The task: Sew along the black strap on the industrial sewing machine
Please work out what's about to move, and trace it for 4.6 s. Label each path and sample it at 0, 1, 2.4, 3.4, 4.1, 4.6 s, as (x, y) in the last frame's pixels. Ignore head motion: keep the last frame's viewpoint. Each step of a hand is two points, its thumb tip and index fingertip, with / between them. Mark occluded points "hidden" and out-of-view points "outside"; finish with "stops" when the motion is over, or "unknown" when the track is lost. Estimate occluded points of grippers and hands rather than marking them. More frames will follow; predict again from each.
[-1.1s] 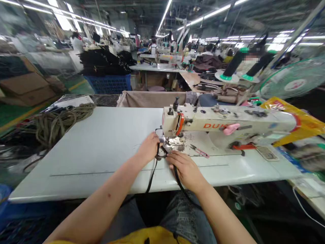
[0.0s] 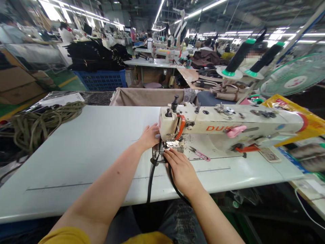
black strap: (159, 148) (160, 146) (159, 145) (155, 136) (147, 133) (149, 142)
left hand: (158, 138)/(164, 132) (158, 137)/(162, 131) (159, 135)/(161, 127) (151, 137)/(157, 134) (143, 145)/(142, 147) (137, 166)/(136, 169)

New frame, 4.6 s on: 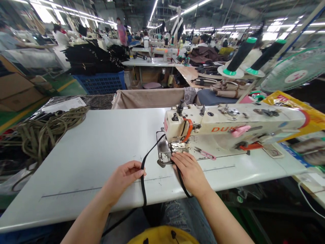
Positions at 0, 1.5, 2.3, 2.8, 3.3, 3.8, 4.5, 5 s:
black strap: (155, 145) (157, 150) (156, 151) (157, 152) (155, 154) (156, 155) (154, 152) (154, 151)
pink thread snips: (205, 154) (167, 173) (154, 180) (156, 176) (151, 180) (150, 180) (190, 161) (204, 156)
left hand: (146, 170)/(145, 172) (148, 185)/(145, 182) (147, 180)/(144, 187) (143, 190)/(139, 180) (140, 183)/(139, 181) (143, 182)/(142, 184) (131, 179)/(131, 185) (132, 171)/(133, 175)
right hand: (174, 165)/(169, 158) (171, 176)/(171, 179) (156, 181)/(159, 185) (158, 176)/(160, 179) (153, 181)/(156, 185) (152, 181)/(154, 186) (188, 161)/(190, 162) (184, 169)/(179, 159)

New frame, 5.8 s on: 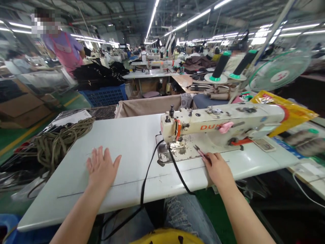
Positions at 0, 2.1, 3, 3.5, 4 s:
black strap: (156, 147) (154, 150) (158, 144) (153, 145) (148, 150)
pink thread snips: (202, 154) (232, 131) stops
left hand: (119, 157)/(109, 152) outside (162, 144)/(159, 147) (152, 146)/(149, 150) (138, 154)/(136, 158)
right hand: (204, 156)/(204, 154) (171, 162)/(166, 158) (170, 168)/(168, 159) (171, 167)/(168, 159) (172, 165)/(168, 158)

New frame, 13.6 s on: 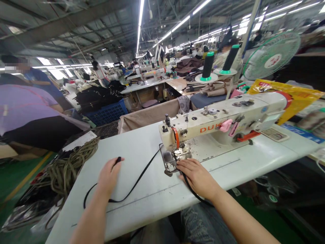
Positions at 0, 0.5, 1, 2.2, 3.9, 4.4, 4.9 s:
black strap: (140, 178) (148, 158) (130, 162) (121, 167) (111, 181) (108, 186) (112, 182)
left hand: (116, 162)/(121, 160) (147, 160)/(145, 163) (112, 167)/(110, 169) (81, 177)/(81, 185) unknown

